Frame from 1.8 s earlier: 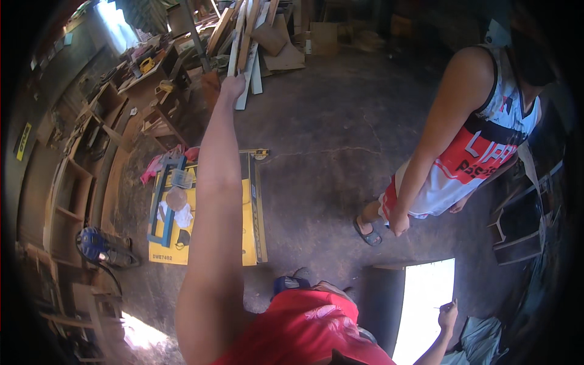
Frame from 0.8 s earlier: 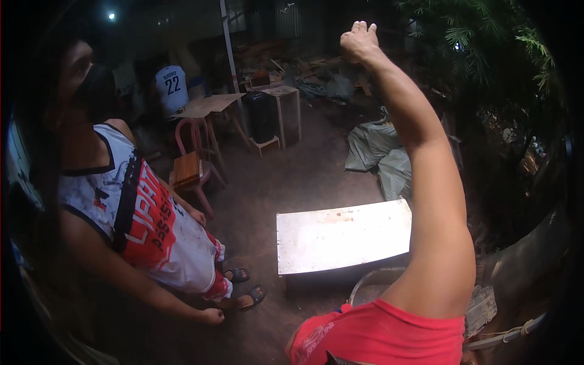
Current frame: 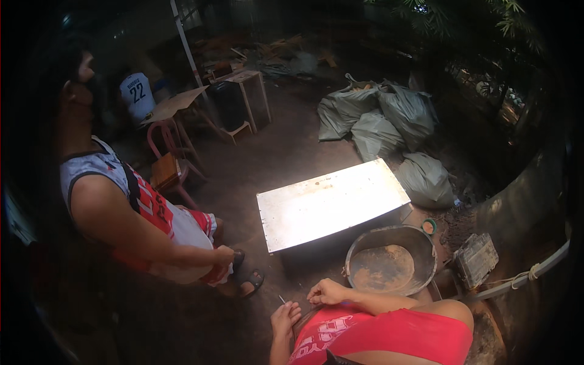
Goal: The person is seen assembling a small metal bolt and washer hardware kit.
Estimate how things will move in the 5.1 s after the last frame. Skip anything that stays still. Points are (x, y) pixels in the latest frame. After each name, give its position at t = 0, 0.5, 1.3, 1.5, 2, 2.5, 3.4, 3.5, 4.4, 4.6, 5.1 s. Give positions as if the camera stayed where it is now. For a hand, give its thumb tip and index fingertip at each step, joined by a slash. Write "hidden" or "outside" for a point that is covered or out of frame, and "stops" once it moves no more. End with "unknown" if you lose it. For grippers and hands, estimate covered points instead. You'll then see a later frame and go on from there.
silver metal bolt-like bit with a flanged head: (286, 305) (385, 318) hidden hidden hidden hidden hidden hidden hidden hidden hidden
left hand: (288, 304)/(292, 303) (380, 320)/(392, 314) unknown
right hand: (313, 300)/(310, 300) (410, 325)/(410, 320) unknown

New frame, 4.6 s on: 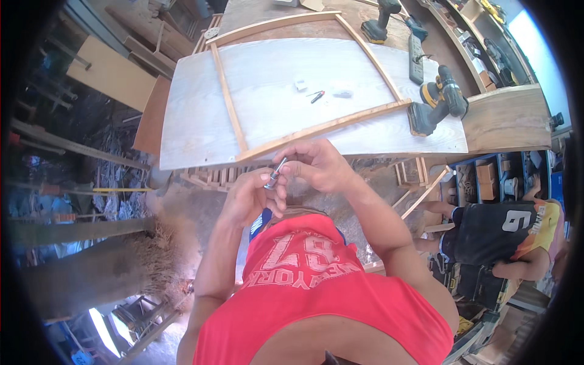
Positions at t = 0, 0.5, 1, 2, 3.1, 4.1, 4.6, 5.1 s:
silver metal bolt-like bit with a flanged head: (276, 174) (259, 116) (268, 108) (256, 114) (290, 114) (298, 117) (294, 120) (289, 118)
small thin hex key: hidden (271, 107) (277, 96) (312, 93) (306, 97) (309, 108) (303, 110) (301, 109)
left hand: (265, 172)/(282, 180) (257, 120)/(268, 116) (268, 111)/(269, 101) (249, 116)/(259, 108) (280, 116)/(295, 109) (295, 117)/(299, 111) (286, 116)/(302, 118) (280, 114)/(294, 115)
right hand: (285, 168)/(275, 163) (275, 112)/(278, 108) (279, 97)/(279, 98) (314, 102)/(313, 96) (317, 100)/(320, 89) (319, 108)/(320, 99) (322, 118)/(310, 104) (320, 112)/(311, 102)

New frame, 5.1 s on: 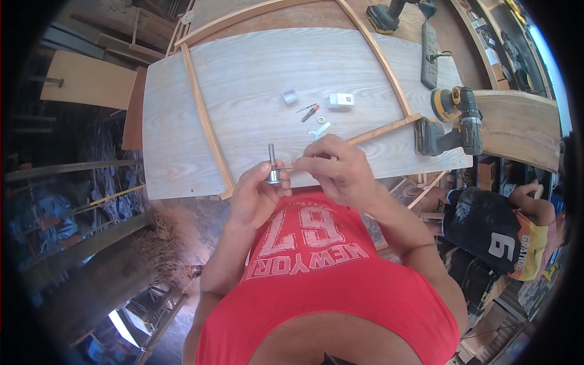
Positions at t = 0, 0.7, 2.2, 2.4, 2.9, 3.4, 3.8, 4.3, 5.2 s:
silver metal bolt-like bit with a flanged head: (273, 167) (271, 166) (272, 172) (273, 168) (260, 172) (260, 177) (274, 176) (278, 172) (282, 166)
small thin hex key: (286, 168) (289, 163) (287, 159) (291, 151) (298, 166) (294, 170) (304, 167) (307, 164) (313, 158)
left hand: (262, 163)/(278, 162) (262, 164)/(277, 161) (266, 169)/(278, 167) (265, 168)/(277, 167) (270, 172)/(274, 167) (269, 178)/(273, 172) (285, 177)/(282, 173) (292, 175)/(289, 169) (296, 170)/(293, 164)
right hand: (309, 169)/(298, 160) (303, 167)/(298, 161) (303, 157)/(292, 156) (309, 151)/(300, 148) (316, 161)/(307, 157) (310, 167)/(304, 166) (317, 166)/(307, 165) (320, 162)/(310, 163) (319, 160)/(318, 164)

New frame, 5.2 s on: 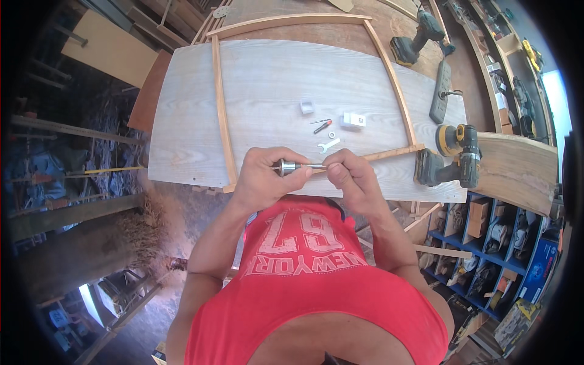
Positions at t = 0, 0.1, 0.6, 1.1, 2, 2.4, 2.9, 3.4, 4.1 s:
silver metal bolt-like bit with a flanged head: (294, 167) (294, 166) (317, 157) (315, 150) (308, 161) (306, 163) (295, 162) (296, 177) (283, 171)
small thin hex key: (324, 165) (325, 163) hidden hidden hidden hidden (307, 141) (291, 147) (295, 176)
left hand: (306, 174)/(305, 168) (308, 168)/(305, 164) (304, 168)/(301, 150) (279, 158)/(279, 151) (281, 162)/(286, 150) (290, 172)/(289, 165) (282, 166)/(281, 159) (293, 174)/(301, 179) (278, 170)/(291, 169)
right hand: (330, 168)/(327, 172) (336, 157)/(329, 164) (337, 141)/(332, 146) (337, 133)/(334, 139) (329, 142)/(323, 148) (325, 146)/(324, 149) (315, 143)/(316, 144) (299, 153)/(301, 153) (303, 183)/(309, 178)

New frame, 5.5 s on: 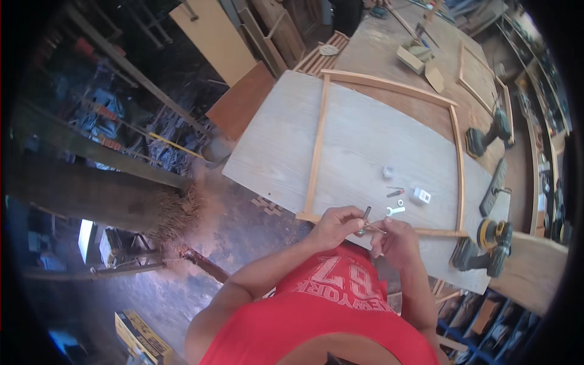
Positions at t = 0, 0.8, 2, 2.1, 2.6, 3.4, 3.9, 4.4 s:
right hand: (388, 219)/(374, 223) (375, 235)/(378, 225) (381, 226)/(375, 241) (382, 224)/(377, 241) (378, 233)/(374, 249) (382, 228)/(374, 237) (378, 239)/(382, 232) (384, 236)/(389, 228)

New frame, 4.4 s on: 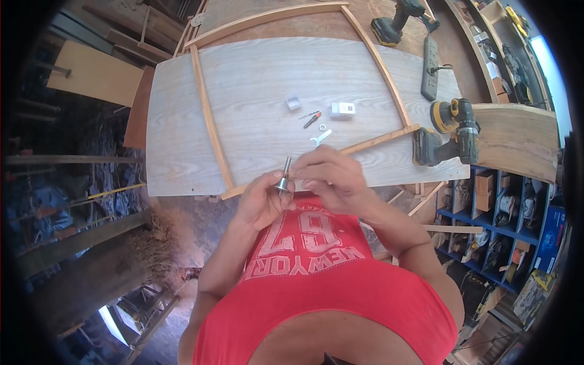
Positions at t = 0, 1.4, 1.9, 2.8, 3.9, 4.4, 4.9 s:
silver metal bolt-like bit with a flanged head: (285, 177) (284, 182) (283, 185) (285, 180) (249, 178) (253, 173) (252, 174)
small thin hex key: (292, 178) hidden hidden hidden (327, 98) hidden hidden
left hand: (277, 172)/(290, 176) (277, 177)/(290, 182) (276, 186)/(291, 182) (281, 183)/(294, 176) (249, 178)/(254, 171) (252, 173)/(258, 166) (252, 174)/(257, 167)
right hand: (303, 181)/(300, 171) (307, 186)/(295, 183) (302, 185)/(294, 175) (306, 185)/(297, 176) (328, 92)/(328, 91) (345, 114)/(342, 110) (349, 120)/(340, 110)

